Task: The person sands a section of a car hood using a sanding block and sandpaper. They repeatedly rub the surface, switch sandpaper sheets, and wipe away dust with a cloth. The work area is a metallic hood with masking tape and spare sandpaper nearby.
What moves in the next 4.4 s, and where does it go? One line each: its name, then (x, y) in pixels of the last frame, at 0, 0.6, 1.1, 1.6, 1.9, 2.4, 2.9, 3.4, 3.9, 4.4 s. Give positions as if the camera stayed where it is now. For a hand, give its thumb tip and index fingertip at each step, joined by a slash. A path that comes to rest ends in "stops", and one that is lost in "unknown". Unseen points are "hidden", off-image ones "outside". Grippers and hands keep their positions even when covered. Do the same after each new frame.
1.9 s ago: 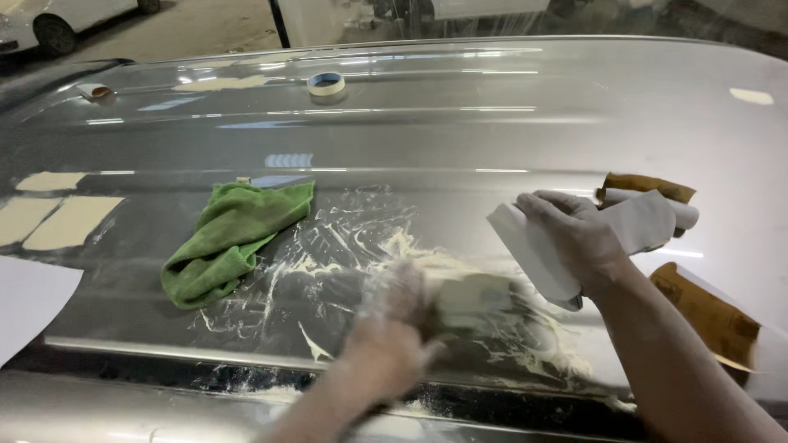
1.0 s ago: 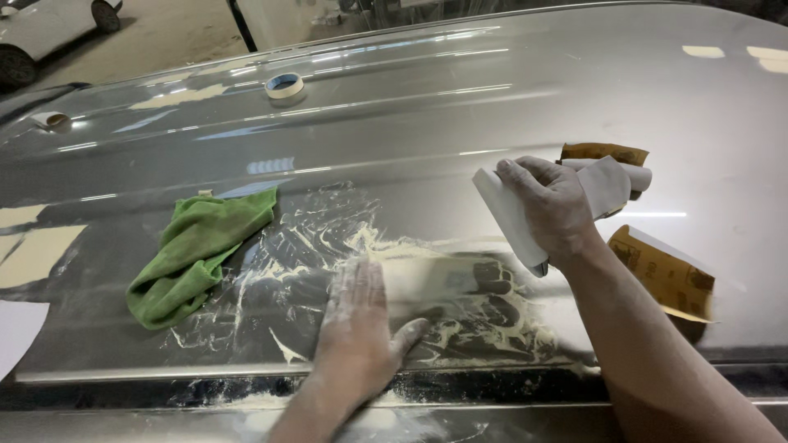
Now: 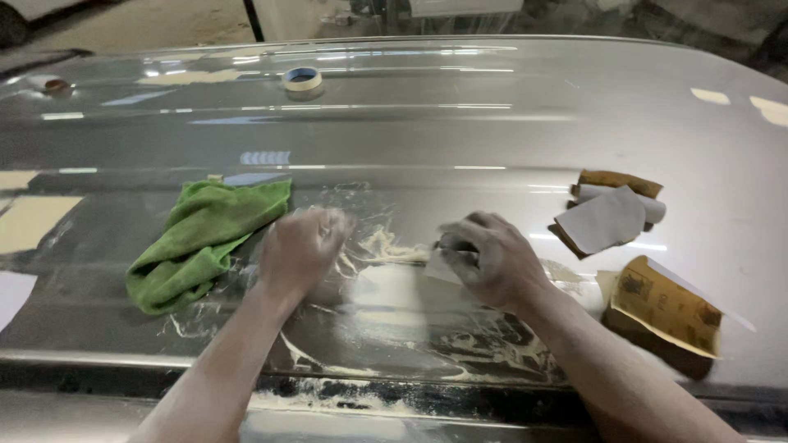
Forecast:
dark sanding block wrapped in white sandpaper: (458, 261) (402, 252) (373, 261) (364, 242) (366, 241) (388, 231) (382, 243) (388, 240) (389, 235) (385, 227)
left hand: (350, 216)/(341, 233) (379, 209)/(377, 210) (345, 199)/(341, 221) (351, 191)/(346, 201) (367, 193)/(370, 192) (383, 182)/(386, 207) (387, 196)/(376, 228) (403, 217)/(378, 224) (411, 201)/(379, 224) (402, 198)/(388, 208)
right hand: (438, 254)/(446, 234) (387, 257)/(401, 247) (357, 260)/(363, 242) (354, 245)/(365, 221) (361, 250)/(371, 230) (374, 232)/(376, 218) (382, 228)/(387, 227) (389, 230)/(394, 232) (389, 217)/(389, 225) (389, 204)/(391, 220)

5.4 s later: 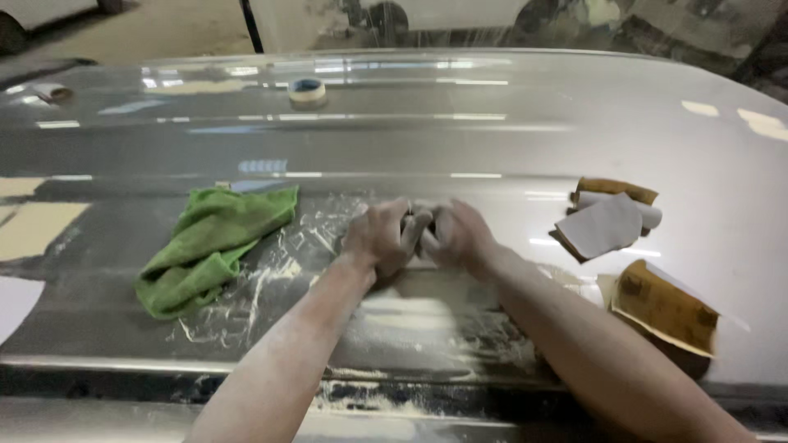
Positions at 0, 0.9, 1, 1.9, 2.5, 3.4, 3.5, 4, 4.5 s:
dark sanding block wrapped in white sandpaper: (421, 239) (439, 245) (441, 244) (453, 242) (453, 253) (444, 254) (445, 246) (429, 247) (407, 241)
left hand: (438, 218)/(410, 228) (459, 221)/(436, 227) (461, 221)/(437, 231) (479, 220)/(446, 231) (473, 226)/(450, 222) (469, 228)/(436, 231) (466, 225)/(438, 233) (443, 228)/(426, 229) (420, 225)/(402, 238)
right hand: (414, 223)/(416, 241) (442, 236)/(435, 235) (447, 234)/(441, 243) (450, 229)/(450, 244) (449, 238)/(447, 244) (447, 242)/(452, 242) (445, 235)/(449, 244) (429, 236)/(427, 235) (410, 237)/(409, 239)

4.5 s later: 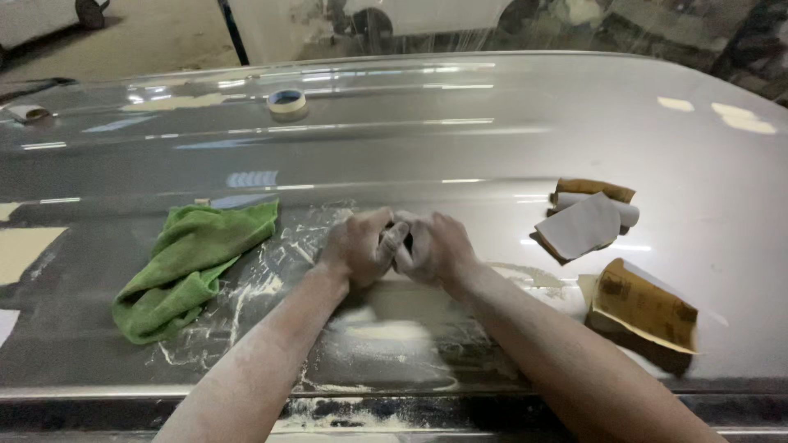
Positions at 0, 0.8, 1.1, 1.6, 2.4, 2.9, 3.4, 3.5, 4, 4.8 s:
dark sanding block wrapped in white sandpaper: (398, 247) (378, 252) (375, 250) (378, 250) (405, 250) (424, 239) (435, 250) (435, 240) (440, 243) (526, 208)
left hand: (410, 232)/(392, 245) (390, 219)/(371, 231) (383, 222)/(368, 231) (381, 225)/(367, 242) (409, 227)/(397, 234) (432, 227)/(420, 231) (448, 221)/(426, 231) (450, 220)/(428, 230) (455, 221)/(433, 230) (504, 363)/(455, 278)
right hand: (400, 244)/(400, 245) (377, 238)/(378, 227) (374, 243)/(377, 236) (377, 239)/(381, 253) (401, 239)/(408, 246) (420, 235)/(428, 245) (432, 231)/(431, 241) (435, 228)/(433, 242) (435, 231)/(445, 249) (539, 168)/(506, 203)

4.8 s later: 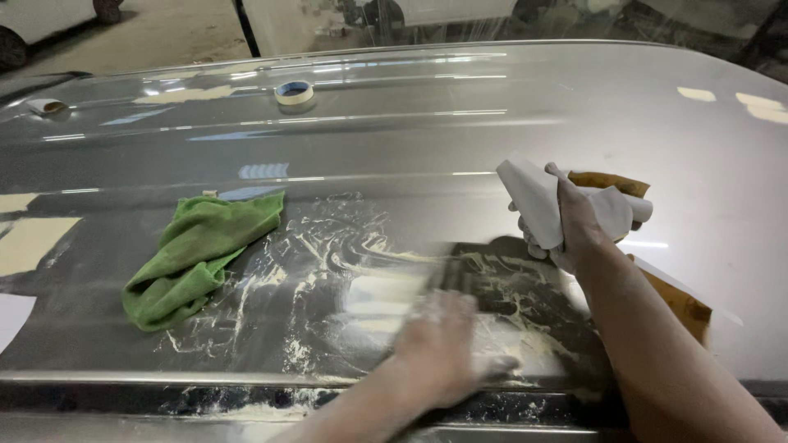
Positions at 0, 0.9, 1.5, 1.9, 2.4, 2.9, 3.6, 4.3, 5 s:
dark sanding block wrapped in white sandpaper: (537, 207) (471, 255) (448, 254) (462, 249) (399, 250) (431, 247) (417, 256) (405, 248) (393, 250)
left hand: (513, 362)/(464, 276) (373, 318)/(345, 263) (328, 207)/(310, 198) (319, 212)/(302, 207) (326, 211)/(307, 196) (327, 207)/(303, 183) (329, 207)/(305, 183) (332, 203)/(310, 180) (322, 201)/(301, 179)
right hand: (551, 166)/(517, 202) (464, 253)/(473, 237) (446, 244)/(448, 240) (434, 247)/(464, 249) (379, 240)/(404, 243) (414, 236)/(437, 245) (402, 246)/(424, 254) (401, 233)/(420, 243) (388, 236)/(407, 241)

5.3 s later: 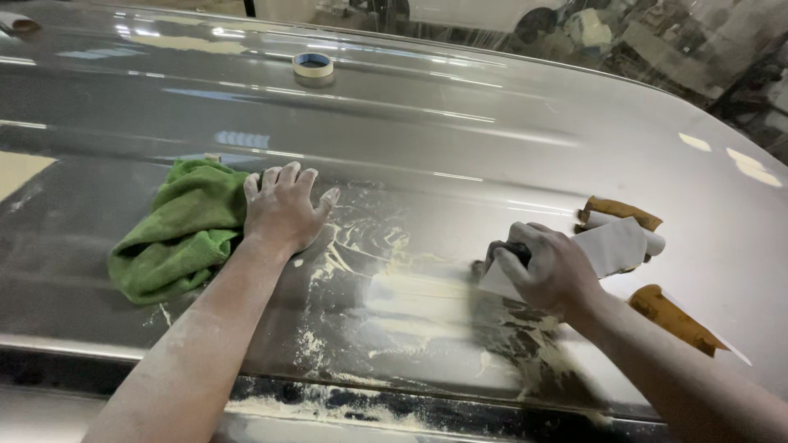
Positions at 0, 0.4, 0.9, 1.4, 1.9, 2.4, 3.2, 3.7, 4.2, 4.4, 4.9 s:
dark sanding block wrapped in white sandpaper: (508, 268) (432, 254) (429, 253) (462, 255) (398, 243) (388, 244) (383, 240) (396, 249) (392, 243) (394, 235) (396, 248)
left hand: (337, 193)/(313, 165) (338, 190)/(314, 167) (346, 189)/(322, 163) (348, 189)/(321, 162) (353, 190)/(325, 160) (356, 189)/(331, 157) (364, 197)/(340, 163) (368, 198)/(346, 164) (372, 191)/(348, 161) stops
right hand: (498, 250)/(510, 260) (430, 239)/(445, 247) (424, 238)/(438, 246) (454, 243)/(470, 249) (386, 238)/(399, 237) (384, 235)/(395, 232) (386, 240)/(393, 232) (389, 241)/(398, 234) (390, 241)/(404, 236) (390, 236)/(405, 233) (388, 238)/(400, 238)

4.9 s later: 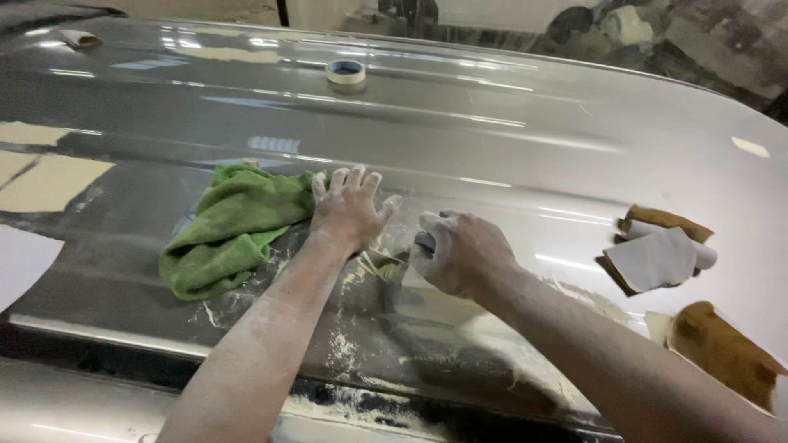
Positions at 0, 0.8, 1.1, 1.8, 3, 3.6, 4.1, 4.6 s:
dark sanding block wrapped in white sandpaper: (422, 255) (419, 243) (420, 242) (422, 252) (524, 317) (511, 307) (564, 281) (599, 227)
left hand: (401, 199)/(378, 167) (400, 198)/(379, 170) (400, 197)/(379, 168) (401, 200)/(379, 171) (452, 308)/(434, 254) (490, 357)/(432, 337) (562, 370)/(499, 283) (599, 394)/(571, 297)
right hand: (415, 245)/(426, 245) (418, 240)/(431, 241) (418, 239)/(431, 243) (413, 245)/(428, 250) (513, 267)/(523, 273) (516, 359)/(505, 265) (583, 275)/(555, 226) (647, 229)/(608, 196)

